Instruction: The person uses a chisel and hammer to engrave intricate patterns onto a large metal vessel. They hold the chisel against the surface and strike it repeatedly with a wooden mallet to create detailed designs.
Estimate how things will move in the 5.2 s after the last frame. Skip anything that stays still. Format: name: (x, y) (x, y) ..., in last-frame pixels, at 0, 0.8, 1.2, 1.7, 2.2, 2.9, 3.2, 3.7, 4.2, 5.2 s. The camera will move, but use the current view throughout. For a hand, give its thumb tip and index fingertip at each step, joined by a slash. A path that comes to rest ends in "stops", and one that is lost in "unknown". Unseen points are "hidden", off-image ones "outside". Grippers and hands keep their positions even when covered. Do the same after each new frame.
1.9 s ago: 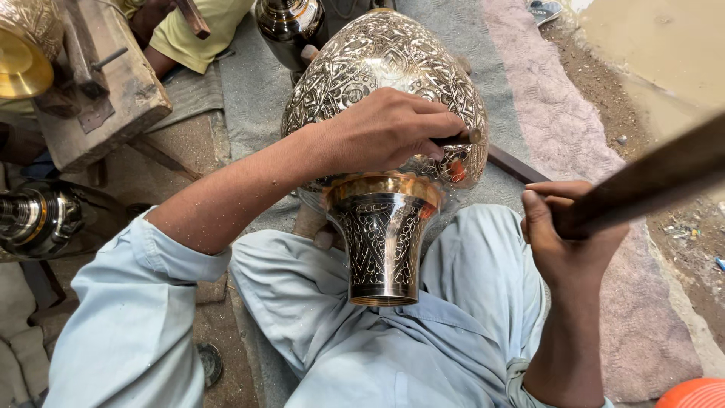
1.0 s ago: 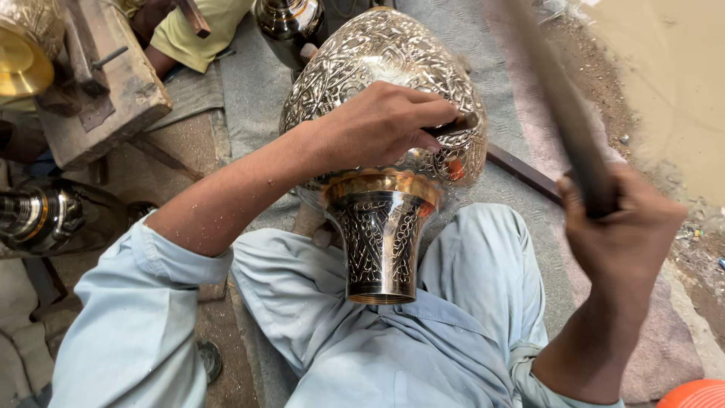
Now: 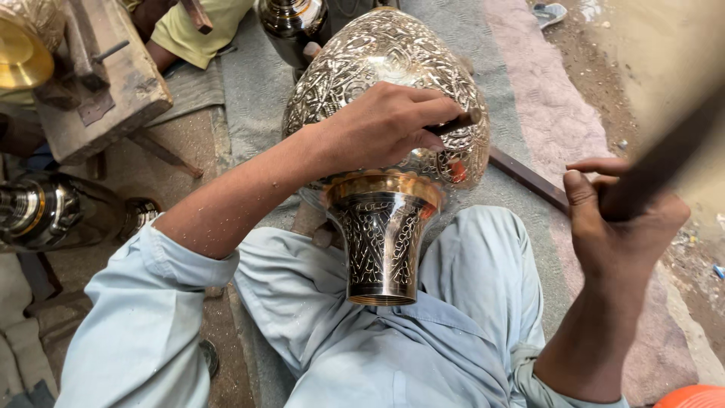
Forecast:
wooden mallet stick: (668, 153) (498, 109) (666, 106) (567, 160) (467, 94) (329, 120) (268, 147) (225, 130) (303, 148) (260, 180)
small metal chisel: (457, 121) (452, 120) (461, 115) (283, 44) (312, 144) (308, 152) hidden hidden hidden hidden
left hand: (441, 143)/(457, 114) (442, 139)/(457, 111) (442, 137)/(455, 111) (326, 60)/(324, 52) (333, 144)/(323, 136) (330, 142)/(316, 131) (330, 144)/(318, 135) (328, 146)/(316, 139) (333, 152)/(325, 151) (342, 154)/(331, 145)
right hand: (560, 179)/(574, 170) (554, 187)/(564, 175) (553, 179)/(567, 171) (514, 217)/(530, 216) (538, 160)/(555, 149) (451, 98)/(480, 99) (388, 99)/(406, 90) (400, 111)/(426, 101) (420, 131)/(442, 110) (415, 163)/(427, 131)

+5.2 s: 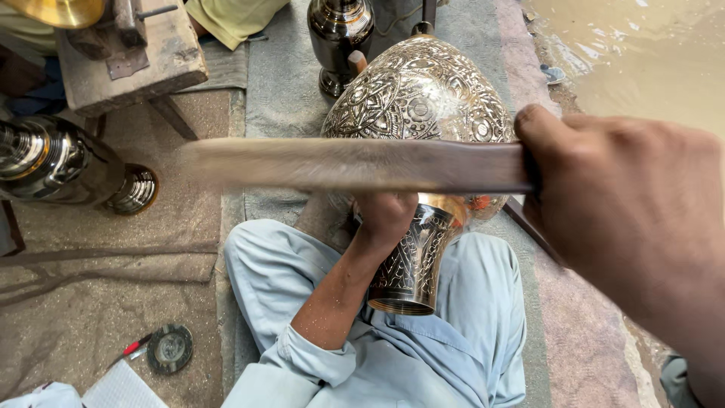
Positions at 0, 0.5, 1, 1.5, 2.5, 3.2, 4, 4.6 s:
wooden mallet stick: (362, 165) (427, 154) (429, 154) (369, 190) (421, 179) (431, 179) (440, 176) (363, 294)
left hand: (409, 161)/(400, 150) (410, 159)/(403, 159) (412, 164)/(407, 172) (425, 172)/(414, 154) (417, 168)/(415, 162) (419, 166)/(404, 156) (428, 176)/(425, 161) (418, 164)/(403, 158)
right hand: (530, 184)/(548, 159) (543, 168)/(576, 160) (548, 166)/(564, 154) (539, 192)/(554, 168) (552, 186)/(549, 161) (557, 181)/(572, 164) (542, 190)/(551, 167) (555, 206)/(545, 167)

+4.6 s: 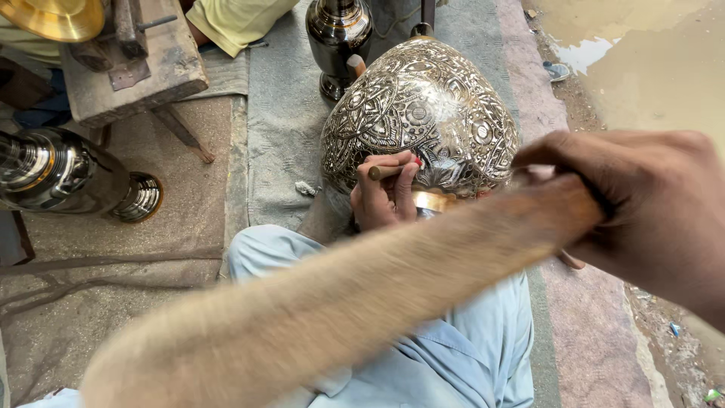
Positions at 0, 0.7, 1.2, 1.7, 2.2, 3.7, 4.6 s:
wooden mallet stick: (357, 297) (414, 203) (394, 220) (418, 181) (420, 202) (440, 204) (601, 230)
small metal chisel: (389, 171) (388, 171) (390, 173) (389, 173) (387, 174) (391, 176) (311, 141)
left hand: (413, 164)/(397, 159) (416, 178)/(410, 161) (412, 169)/(400, 162) (415, 174)/(410, 159) (413, 178)/(403, 167) (414, 175)/(405, 169) (335, 144)/(320, 131)
right hand: (549, 206)/(537, 166) (570, 198)/(575, 173) (544, 216)/(550, 190) (555, 193)/(575, 173) (549, 190)/(560, 161) (582, 213)/(582, 172) (544, 252)/(561, 249)

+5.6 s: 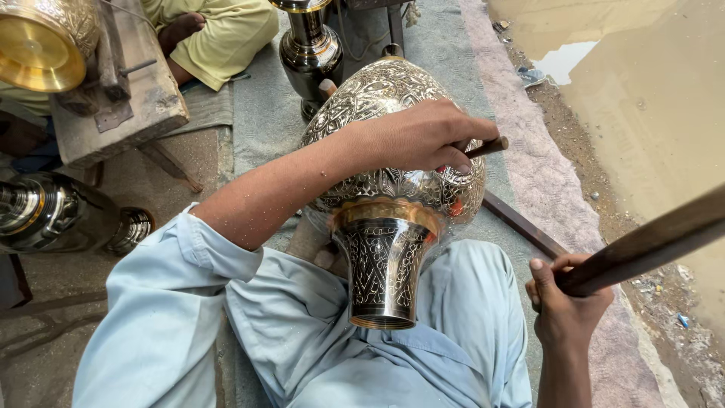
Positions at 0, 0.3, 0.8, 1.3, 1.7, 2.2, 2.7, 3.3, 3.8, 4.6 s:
wooden mallet stick: (646, 244) (578, 171) (528, 185) (628, 192) (632, 178) (558, 191) (578, 207) (521, 184) (640, 207) (548, 213)
small metal chisel: (485, 148) (483, 145) (484, 162) (481, 163) (478, 164) (478, 158) (472, 158) (469, 161) (464, 163) (452, 163)
left hand: (469, 171)/(480, 145) (466, 171)/(477, 145) (461, 176)/(480, 156) (461, 177)/(482, 155) (460, 179)/(483, 155) (460, 179)/(478, 153) (457, 179)/(475, 154) (452, 178)/(478, 153) (449, 183)/(469, 157) (441, 179)/(456, 155)
right hand: (538, 259)/(547, 265) (528, 248)/(535, 244) (517, 252)/(522, 249) (511, 255)/(515, 251) (513, 247)/(518, 241) (522, 246)/(532, 236) (524, 243)/(528, 239) (529, 244)/(533, 239) (534, 238)/(539, 230) (527, 231)/(536, 225)

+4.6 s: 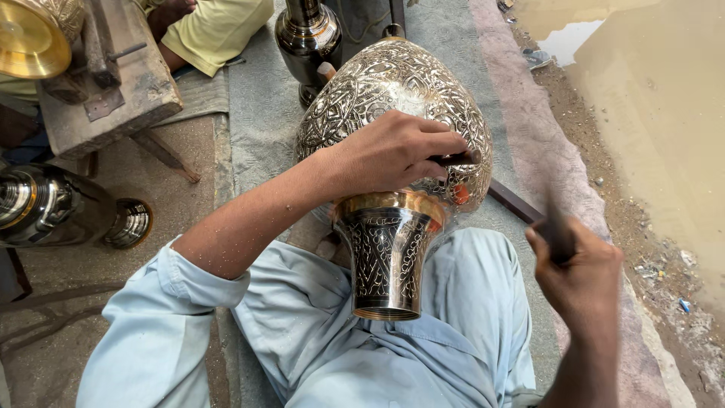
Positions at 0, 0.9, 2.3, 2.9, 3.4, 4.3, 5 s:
wooden mallet stick: (555, 210) (644, 198) (551, 182) (525, 189) (612, 304) (689, 248) (633, 93)
small metal chisel: (457, 159) (451, 166) (428, 166) (369, 182) (404, 159) (458, 125) (479, 124)
left hand: (445, 175)/(461, 150) (442, 178)/(459, 158) (430, 178)/(438, 159) (389, 215)/(399, 210) (398, 374)/(429, 386) (469, 146)/(460, 127) (481, 151)/(484, 121)
right hand: (533, 228)/(542, 222) (548, 226)/(550, 224) (542, 223)/(548, 219) (539, 249)/(562, 250) (533, 280)/(542, 285) (612, 230)/(612, 236) (576, 176)/(576, 165)

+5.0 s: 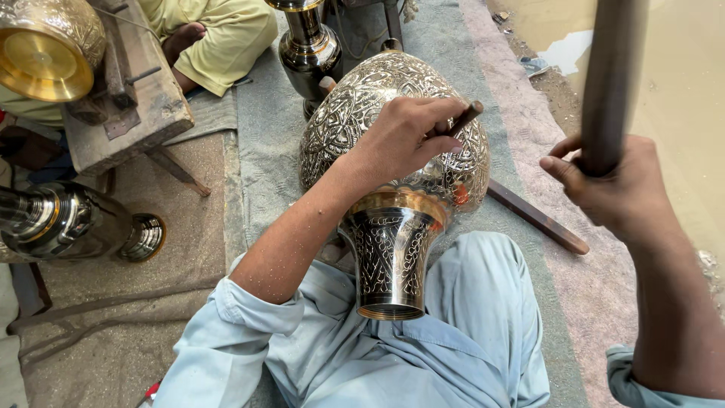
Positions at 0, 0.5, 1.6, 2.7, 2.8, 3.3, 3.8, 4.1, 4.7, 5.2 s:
wooden mallet stick: (612, 82) (541, 91) (529, 127) (599, 126) (504, 141) (643, 138) (508, 156) (576, 170) (579, 180) (508, 174)
small metal chisel: (463, 119) (464, 116) (461, 126) (455, 134) (453, 139) (456, 143) (457, 150) (460, 154) (460, 157) (462, 163)
left hand: (466, 145)/(468, 116) (463, 142)/(462, 118) (461, 146)/(461, 124) (458, 153)/(462, 128) (458, 155)/(462, 129) (458, 158)/(461, 133) (457, 165)/(469, 139) (455, 167)/(467, 141) (454, 173)/(469, 151) (453, 176)/(469, 156)
right hand: (564, 166)/(564, 156) (555, 169)/(560, 151) (558, 168)/(569, 159) (561, 187)/(568, 166) (569, 195)/(571, 175) (552, 204)/(566, 195) (545, 207)/(557, 197) (547, 214)/(559, 200) (525, 209)/(546, 204) (535, 229)/(541, 223)

